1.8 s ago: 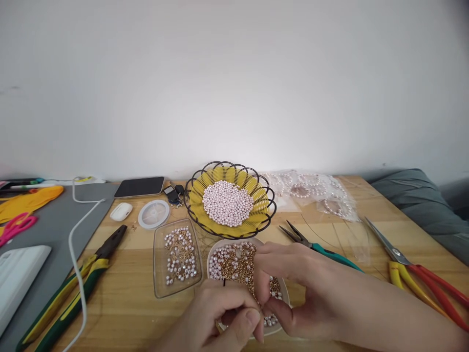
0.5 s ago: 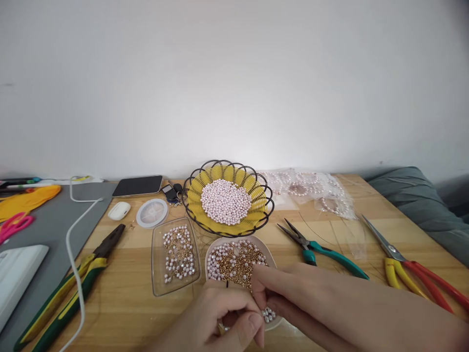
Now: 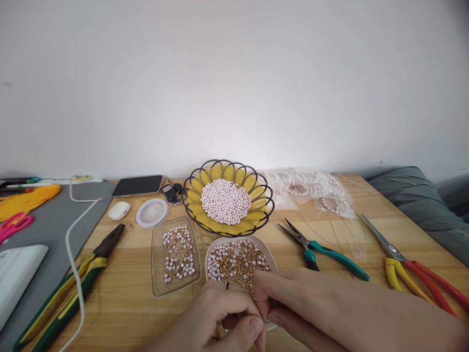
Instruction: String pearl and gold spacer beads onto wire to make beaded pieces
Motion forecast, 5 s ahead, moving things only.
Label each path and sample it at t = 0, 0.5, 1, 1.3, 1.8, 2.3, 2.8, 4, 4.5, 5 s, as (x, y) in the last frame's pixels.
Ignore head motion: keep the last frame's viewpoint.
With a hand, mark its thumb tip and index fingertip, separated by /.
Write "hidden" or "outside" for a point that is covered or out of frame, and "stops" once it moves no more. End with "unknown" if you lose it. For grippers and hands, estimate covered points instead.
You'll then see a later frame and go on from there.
left hand: (265, 320)/outside (265, 320)/outside (260, 320)/outside (256, 321)/(254, 351) (248, 313)/(247, 339) (250, 321)/(249, 350) (251, 323)/outside (229, 318)/(238, 341) (229, 311)/(242, 337) (245, 319)/(252, 324)
right hand: (272, 317)/(275, 335) (273, 318)/(270, 332) (269, 315)/(268, 329) (271, 316)/(274, 326) (268, 312)/(271, 324) (261, 315)/(262, 324) (266, 316)/(266, 331) (270, 309)/(265, 323) (270, 305)/(265, 322) (277, 306)/(272, 323)

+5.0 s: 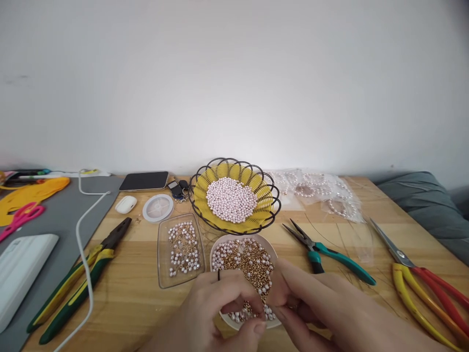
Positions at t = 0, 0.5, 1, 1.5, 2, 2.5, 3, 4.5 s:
wire strung with pearl and gold beads: (266, 312) (257, 296) (250, 293) (249, 292) (248, 290) (248, 290) (249, 292) (255, 299)
left hand: (251, 314)/(258, 320) (248, 293)/(257, 314) (243, 295)/(250, 316) (238, 289)/(246, 310) (241, 295)/(240, 316) (237, 293)/(236, 316) (241, 295)/(238, 315) (242, 299)/(244, 330)
right hand: (283, 303)/(279, 319) (274, 291)/(272, 306) (263, 292)/(259, 309) (260, 286)/(258, 306) (259, 291)/(257, 308) (257, 292)/(251, 304) (263, 290)/(256, 304) (267, 292)/(262, 308)

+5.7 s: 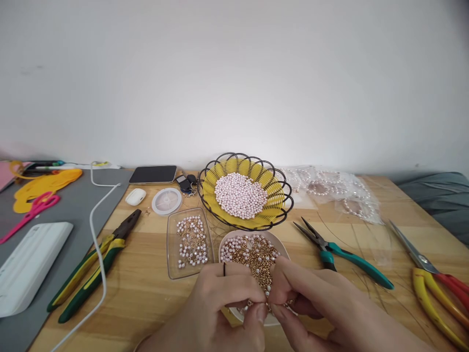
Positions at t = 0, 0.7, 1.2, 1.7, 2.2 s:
wire strung with pearl and gold beads: (267, 306) (267, 309) (268, 310) (264, 299) (263, 297)
right hand: (285, 301)/(283, 320) (277, 300)/(277, 320) (278, 303)/(282, 325) (280, 296)/(272, 314) (277, 292)/(271, 313)

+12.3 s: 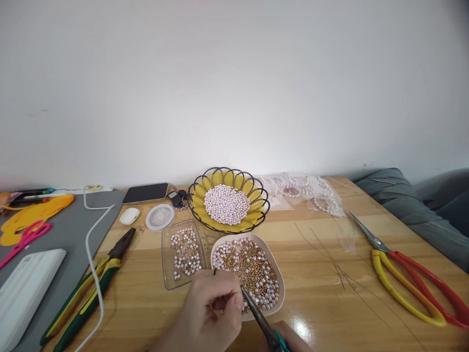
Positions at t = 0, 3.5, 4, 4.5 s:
wire strung with pearl and gold beads: (226, 307) (236, 328) (230, 310) (221, 308)
left hand: (236, 294)/(225, 318) (242, 317)/(235, 333) (240, 293)/(231, 318) (241, 287)/(228, 315)

